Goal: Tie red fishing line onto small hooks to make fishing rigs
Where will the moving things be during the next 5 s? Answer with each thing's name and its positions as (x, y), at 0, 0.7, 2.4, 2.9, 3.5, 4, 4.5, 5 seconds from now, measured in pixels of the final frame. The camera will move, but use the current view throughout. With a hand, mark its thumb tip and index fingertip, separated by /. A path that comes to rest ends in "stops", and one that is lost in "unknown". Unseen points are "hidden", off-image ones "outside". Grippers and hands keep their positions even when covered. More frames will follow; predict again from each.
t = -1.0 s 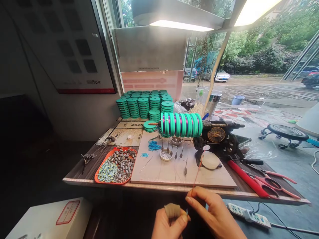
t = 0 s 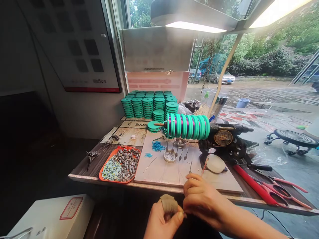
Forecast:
red fishing line: (204, 168) (204, 170) (196, 194) (206, 197) (205, 185) (199, 179) (204, 177) (195, 190)
small hook with blue sleeve: (184, 213) hidden (189, 219) (202, 224) (192, 222) (182, 219) (183, 216) (184, 214)
left hand: (187, 210)/(180, 215) (181, 210)/(183, 215) (185, 218)/(186, 221) (206, 228)/(195, 231) (206, 228)/(191, 228) (188, 219)/(178, 225) (181, 211)/(185, 210) (181, 212)/(181, 215)

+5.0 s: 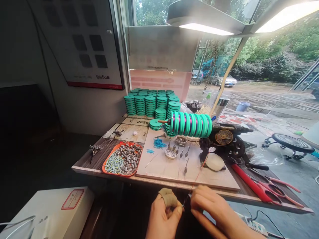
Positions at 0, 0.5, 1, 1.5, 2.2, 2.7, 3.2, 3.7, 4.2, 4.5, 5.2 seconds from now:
red fishing line: (194, 185) (204, 166) (203, 169) (193, 186) (195, 189) (194, 190) (194, 191) (200, 189) (197, 194) (200, 192) (197, 191)
small hook with blue sleeve: (183, 206) (184, 207) (184, 208) (183, 206) (186, 208) (186, 209) (186, 210) (189, 211) (191, 211) (194, 213) (190, 210)
left hand: (180, 204)/(180, 208) (182, 208)/(188, 211) (183, 207)/(185, 212) (181, 206)/(181, 211) (189, 210)/(180, 213) (188, 212)/(180, 215) (182, 210)/(184, 211) (192, 217)/(189, 221) (188, 215)/(190, 217) (191, 218)/(192, 219) (194, 212)/(189, 217)
right hand: (194, 210)/(196, 221) (190, 208)/(189, 211) (190, 203)/(185, 207) (194, 201)/(194, 207) (191, 205)/(188, 203) (186, 207)/(184, 213) unknown

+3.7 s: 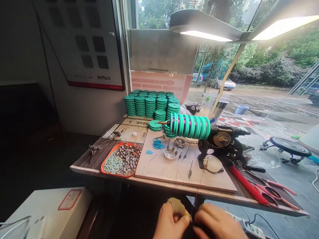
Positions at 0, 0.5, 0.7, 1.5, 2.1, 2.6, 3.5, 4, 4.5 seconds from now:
red fishing line: (198, 190) (195, 195) (198, 193) (195, 191) (197, 192) (196, 192) (196, 195) (201, 192) (203, 183)
small hook with blue sleeve: (187, 211) (189, 211) (192, 213) (188, 210) (191, 211) (190, 210) (188, 215) (195, 216) hidden
left hand: (190, 218)/(187, 221) (186, 216)/(187, 217) (189, 218)/(190, 219) (192, 212)/(187, 217) (198, 213)/(191, 221) (197, 213)/(187, 220) (191, 219)/(185, 220) (201, 217)/(193, 221) (198, 213)/(187, 216)

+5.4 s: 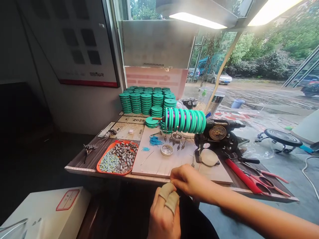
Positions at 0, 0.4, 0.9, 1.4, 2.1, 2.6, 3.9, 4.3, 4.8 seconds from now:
red fishing line: (193, 164) (196, 168) (192, 187) (198, 186) (196, 185) (196, 171) (191, 182) (192, 184) (194, 182)
left hand: (173, 199)/(183, 194) (180, 201)/(184, 206) (192, 205)/(184, 209) (201, 209)/(192, 216) (192, 208)/(188, 209) (176, 199)/(180, 200) (183, 213)/(181, 210) (185, 214)/(181, 214) (189, 208)/(185, 207)
right hand: (175, 184)/(176, 191) (177, 185)/(175, 191) (184, 215)/(178, 206) (193, 210)/(190, 217) (195, 218)/(193, 231) (173, 192)/(174, 195) (189, 220)/(183, 224) (188, 220)/(181, 221) (200, 226)/(191, 227)

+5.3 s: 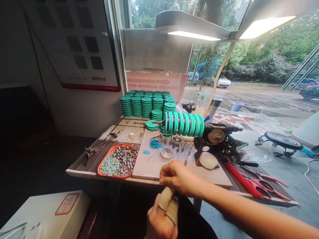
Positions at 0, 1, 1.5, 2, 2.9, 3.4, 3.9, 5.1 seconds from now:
red fishing line: (195, 165) (193, 170) (187, 184) (187, 184) (190, 182) (190, 183) (191, 182) (193, 184)
left hand: (172, 205)/(181, 199) (173, 208)/(182, 207) (180, 208)/(175, 207) (174, 207)/(182, 215) (181, 212)/(177, 210) (182, 211)/(177, 208) (182, 209)/(175, 206) (181, 212)/(186, 215)
right hand: (162, 181)/(163, 186) (169, 194)/(174, 208) (187, 213)/(179, 214) (180, 236)/outside (181, 215)/(181, 221) (183, 215)/(180, 216) (184, 217)/(181, 218) unknown

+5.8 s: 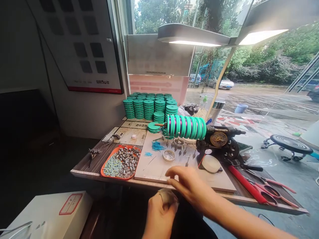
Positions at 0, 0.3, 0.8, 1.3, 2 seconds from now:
red fishing line: (200, 163) (192, 184) (194, 185) (194, 186) (190, 187)
left hand: (177, 201)/(180, 205) (183, 210)/(180, 209) (186, 214)/(178, 211) (182, 210)/(191, 216) (182, 211)/(177, 209)
right hand: (172, 184)/(170, 188) (189, 224)/(182, 220) (186, 222)/(182, 221) outside (190, 224)/(183, 220)

